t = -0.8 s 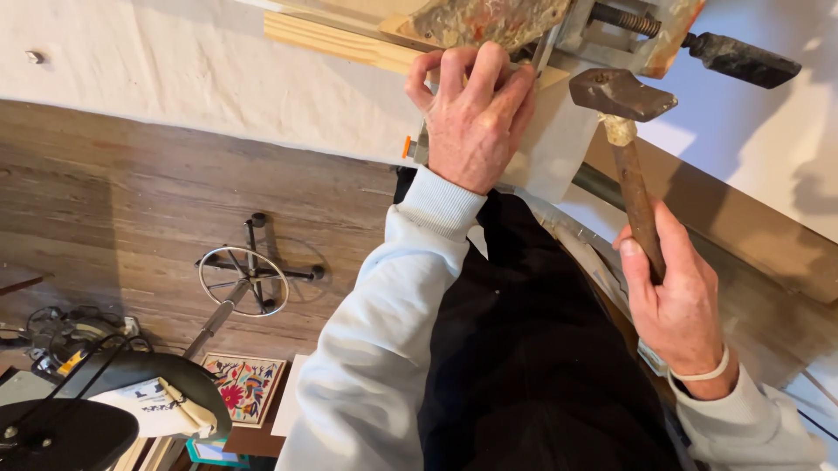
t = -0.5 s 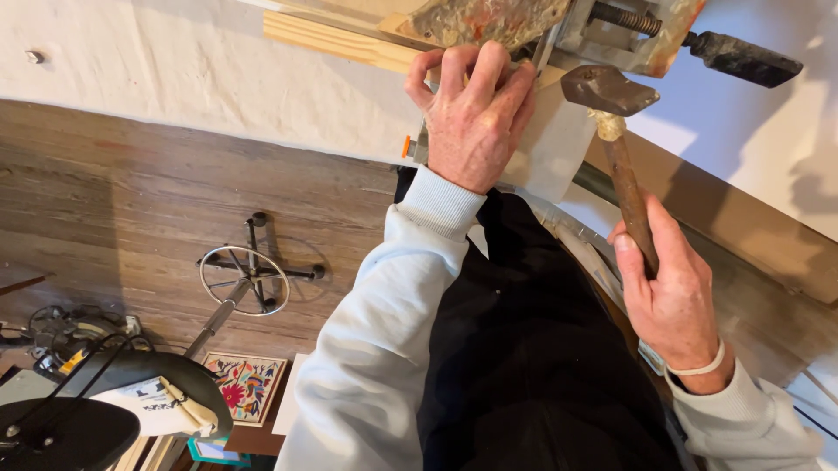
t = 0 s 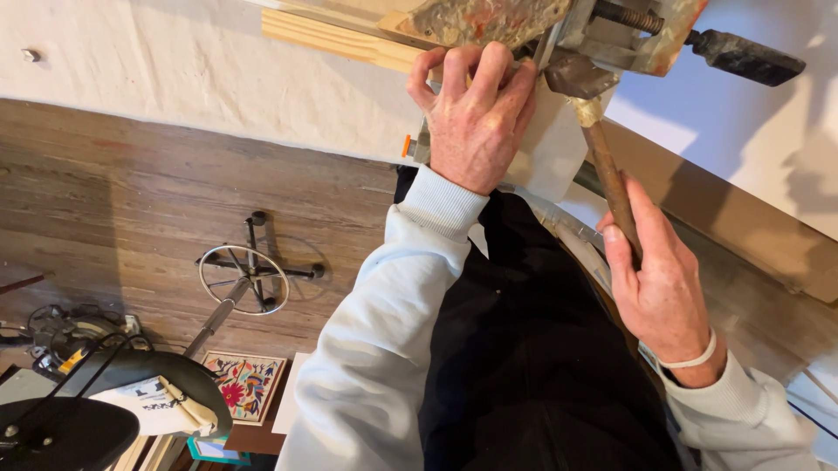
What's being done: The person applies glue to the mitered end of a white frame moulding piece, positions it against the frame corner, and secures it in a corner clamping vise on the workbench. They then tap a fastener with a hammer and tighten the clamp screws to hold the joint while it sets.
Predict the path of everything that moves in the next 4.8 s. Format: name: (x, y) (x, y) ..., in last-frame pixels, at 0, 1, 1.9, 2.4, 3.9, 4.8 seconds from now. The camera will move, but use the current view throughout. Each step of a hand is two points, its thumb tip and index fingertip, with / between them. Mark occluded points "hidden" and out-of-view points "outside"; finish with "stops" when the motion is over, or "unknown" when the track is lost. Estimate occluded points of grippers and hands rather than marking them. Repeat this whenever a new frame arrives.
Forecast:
hammer with wooden handle: (605, 160) (598, 157) (613, 195) (616, 175) (762, 249) (671, 171)
left hand: (531, 89)/(531, 63) (531, 86)/(528, 63) (488, 130)/(413, 90) (483, 129)/(409, 91) (484, 131)/(411, 91) (482, 135)/(408, 99)
right hand: (611, 228)/(628, 175) (605, 225)/(622, 174) (621, 270)/(625, 247) (621, 257)/(630, 229) (670, 279)/(683, 256) (684, 259)/(658, 229)

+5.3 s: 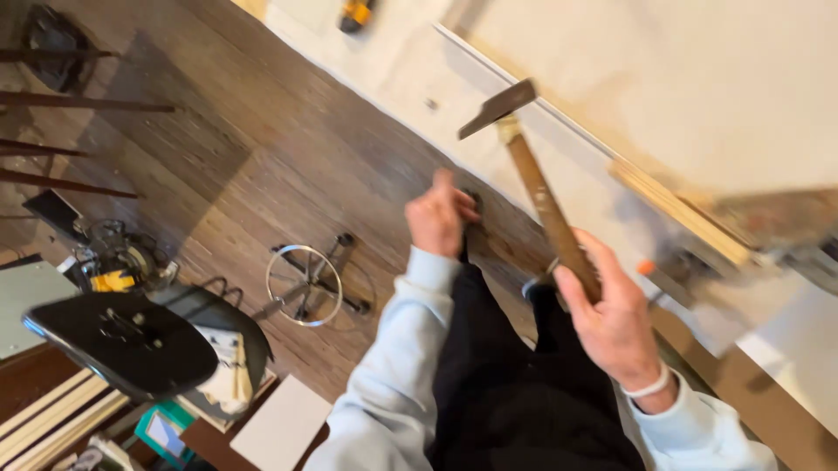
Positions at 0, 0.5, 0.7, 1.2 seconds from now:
hammer with wooden handle: (537, 190) (402, 51) (415, 31) (392, 49)
left hand: (445, 177)/(468, 197) (361, 102)/(360, 91) (361, 118)/(374, 113) (389, 144)/(388, 131)
right hand: (563, 270)/(579, 233) (402, 117)/(423, 87) (398, 104)/(426, 80) (456, 268)/(451, 244)

